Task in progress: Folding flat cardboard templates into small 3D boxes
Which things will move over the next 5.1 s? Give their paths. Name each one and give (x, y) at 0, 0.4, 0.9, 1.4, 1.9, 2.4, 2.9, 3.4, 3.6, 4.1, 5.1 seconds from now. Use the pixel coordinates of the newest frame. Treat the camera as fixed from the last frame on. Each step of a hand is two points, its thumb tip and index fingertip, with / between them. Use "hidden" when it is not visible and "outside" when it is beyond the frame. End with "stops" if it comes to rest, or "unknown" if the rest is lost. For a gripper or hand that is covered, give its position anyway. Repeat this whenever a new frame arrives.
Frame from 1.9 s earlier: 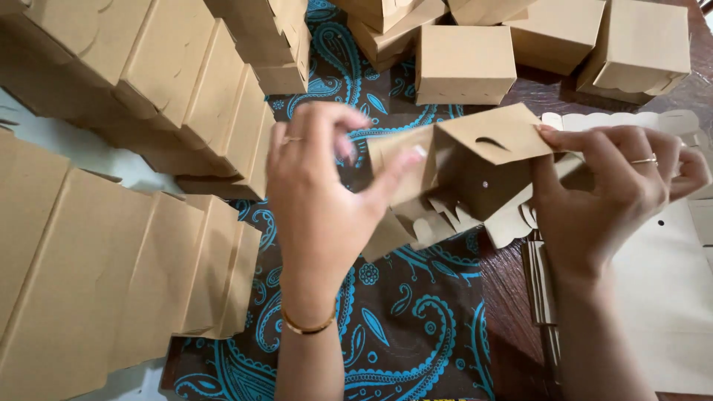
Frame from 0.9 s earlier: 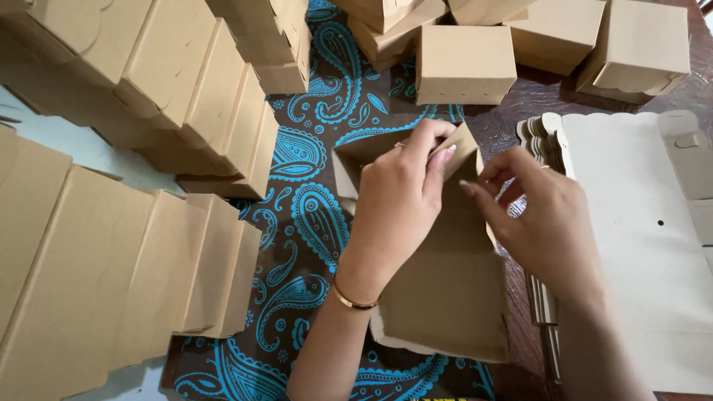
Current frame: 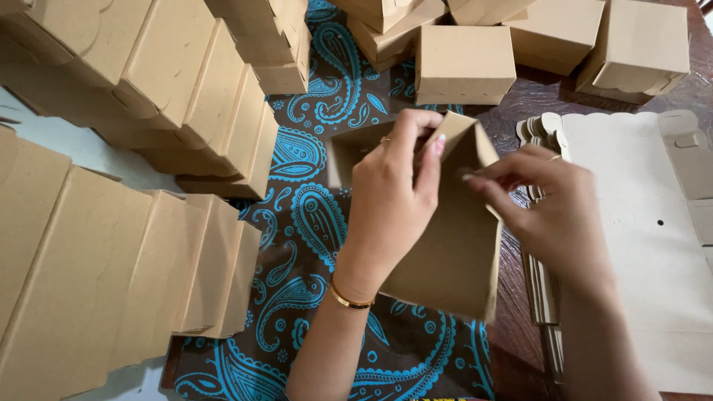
brown cardboard box with scalloped lid: (440, 217) (458, 228) (458, 223) (455, 212) (469, 217) (508, 234) (492, 223) (502, 223) (497, 217) (478, 222) (479, 220)
left hand: (437, 141)/(438, 128) (481, 171)/(489, 145) (488, 171)/(500, 145) (485, 160)/(488, 135) (487, 168)/(488, 138) (464, 160)/(430, 90) (490, 171)/(430, 101) (500, 207)/(459, 99) (489, 175)/(448, 125) (478, 147)/(461, 153) (487, 149)/(471, 149)
right hand: (474, 183)/(478, 182) (505, 157)/(517, 176) (511, 152)/(528, 177) (516, 153)/(528, 153) (545, 150)/(547, 109) (569, 149)/(550, 102) (532, 154)/(532, 149) (508, 164)/(514, 166) (518, 152)/(518, 160) (494, 168)/(495, 137) (492, 161)/(497, 137)

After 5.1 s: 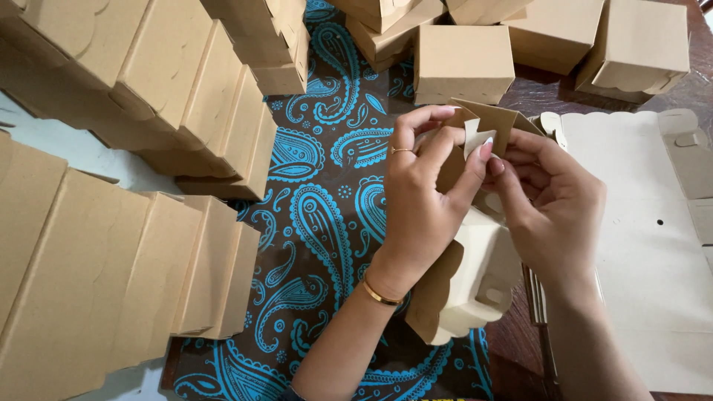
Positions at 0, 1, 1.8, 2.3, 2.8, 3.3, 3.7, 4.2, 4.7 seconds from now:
brown cardboard box with scalloped lid: (477, 221) (454, 200) (478, 178) (512, 178) (533, 166) (527, 161) (495, 172) (472, 181) (431, 220)
left hand: (485, 149)/(468, 149) (421, 130)/(408, 78) (358, 104)/(350, 65) (405, 121)/(395, 80) (433, 170)/(438, 116) (421, 159)/(445, 111) (411, 162)/(439, 113) (421, 171)/(416, 107) (383, 165)/(378, 123)
right hand: (490, 161)/(495, 137) (539, 158)/(539, 126) (632, 175)/(576, 91) (543, 212)/(552, 125) (563, 226)/(616, 135) (608, 154)/(606, 124) (573, 174)/(545, 123) (569, 144)/(545, 130) (490, 197)/(468, 188)

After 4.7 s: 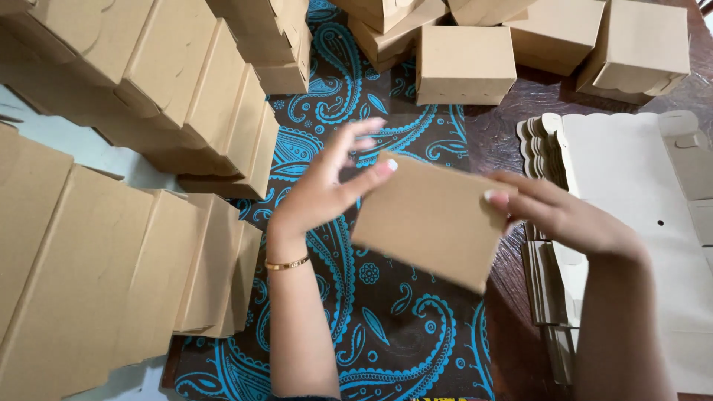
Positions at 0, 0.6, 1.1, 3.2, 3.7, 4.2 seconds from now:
brown cardboard box with scalloped lid: (432, 221) (489, 32) stops
die-cut cardboard box template: (657, 228) (657, 228) (657, 228) hidden (647, 231) (681, 147)
left hand: (385, 165)/(381, 124) (341, 126)/(336, 97) (384, 145)/(375, 108) (581, 390)/(610, 358) (566, 367)/(576, 316) (575, 368)/(576, 307)
right hand: (492, 198)/(469, 189) (451, 82)/(477, 67) (524, 266)/(540, 201) unknown

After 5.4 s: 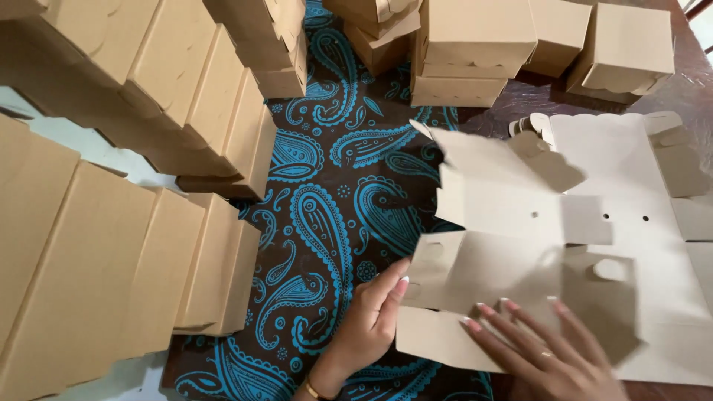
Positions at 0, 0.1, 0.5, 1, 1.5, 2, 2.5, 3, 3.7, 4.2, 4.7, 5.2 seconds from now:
die-cut cardboard box template: (518, 245) (530, 251) (536, 263) (520, 205) (422, 240) (436, 234) (434, 234) (434, 231) (434, 245) (424, 262) (423, 262) (430, 296)
left hand: (405, 283)/(422, 260) (416, 279)/(413, 251) (450, 303)/(439, 271) (417, 295)/(421, 290) (362, 280)/(338, 240) (369, 261)/(355, 224) (418, 379)/(412, 292) (350, 325)/(366, 301) (378, 343)/(377, 283) (365, 302)/(342, 257) (392, 333)/(380, 269) (358, 309)/(328, 272)
right hand: (512, 365)/(471, 321) (518, 380)/(499, 323) outside/(528, 342) (634, 392)/(619, 329) (569, 342)/(568, 296) (539, 329)/(559, 290) (539, 366)/(545, 306) (525, 348)/(510, 320) (517, 352)/(502, 296) (525, 315)/(538, 276) (509, 330)/(499, 277) (554, 320)/(550, 320)

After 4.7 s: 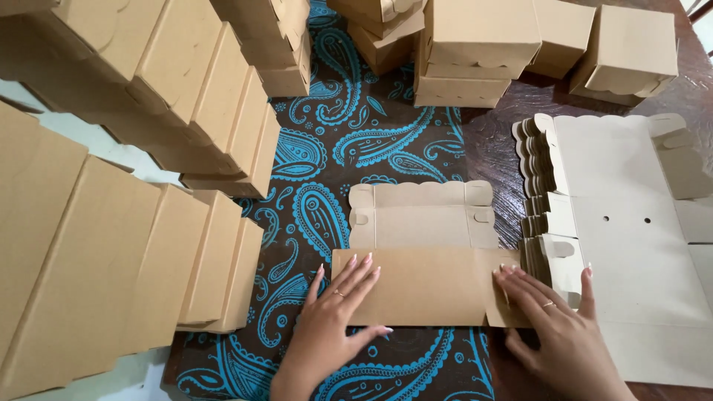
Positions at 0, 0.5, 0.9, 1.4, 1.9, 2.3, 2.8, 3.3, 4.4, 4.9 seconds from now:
die-cut cardboard box template: (423, 262) (430, 295) (436, 263) (416, 253) (422, 270) (459, 260) (498, 207) (473, 161) (459, 182) (475, 192)
left hand: (391, 332)/(380, 268) (358, 307)/(329, 270) (365, 278)/(333, 249) (427, 323)/(390, 239) (368, 314)/(410, 285) (398, 234)/(428, 192) (424, 149)/(408, 77) (547, 181)/(519, 190) (492, 164)/(472, 168) (489, 140)/(490, 129)
right hand: (508, 331)/(499, 277) (553, 320)/(549, 320) (585, 272)/(568, 241) (465, 324)/(465, 266) (489, 305)/(475, 294) (525, 245)/(573, 188) (590, 139)/(614, 129) (570, 147)/(578, 140) (538, 165)/(531, 130) (544, 160)/(568, 169)

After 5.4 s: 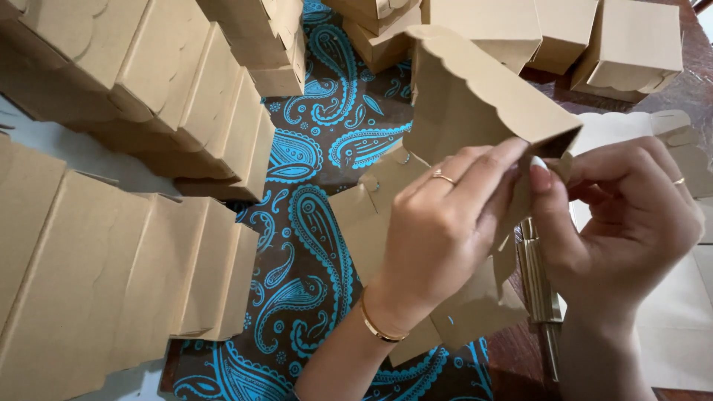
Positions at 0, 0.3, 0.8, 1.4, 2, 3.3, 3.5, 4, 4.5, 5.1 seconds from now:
die-cut cardboard box template: (468, 195) (468, 189) (462, 184) (463, 179) (485, 179) (487, 211) (480, 211) (473, 244) (470, 251) (470, 251)
left hand: (513, 171)/(522, 145) (518, 170)/(529, 145) (529, 177)/(541, 150) (502, 165)/(531, 140) (491, 163)/(503, 116) (430, 149)/(412, 168) (425, 146)/(417, 119) (444, 199)/(528, 130) (477, 181)/(510, 136) (466, 139)/(460, 153)
right hand: (543, 158)/(559, 177) (544, 156)/(566, 177) (554, 149)/(571, 177) (549, 158)/(577, 138) (584, 142)/(602, 109) (645, 111)/(640, 92) (676, 106)/(653, 96) (608, 131)/(595, 114) (566, 134)/(568, 132) (506, 156)/(517, 135)

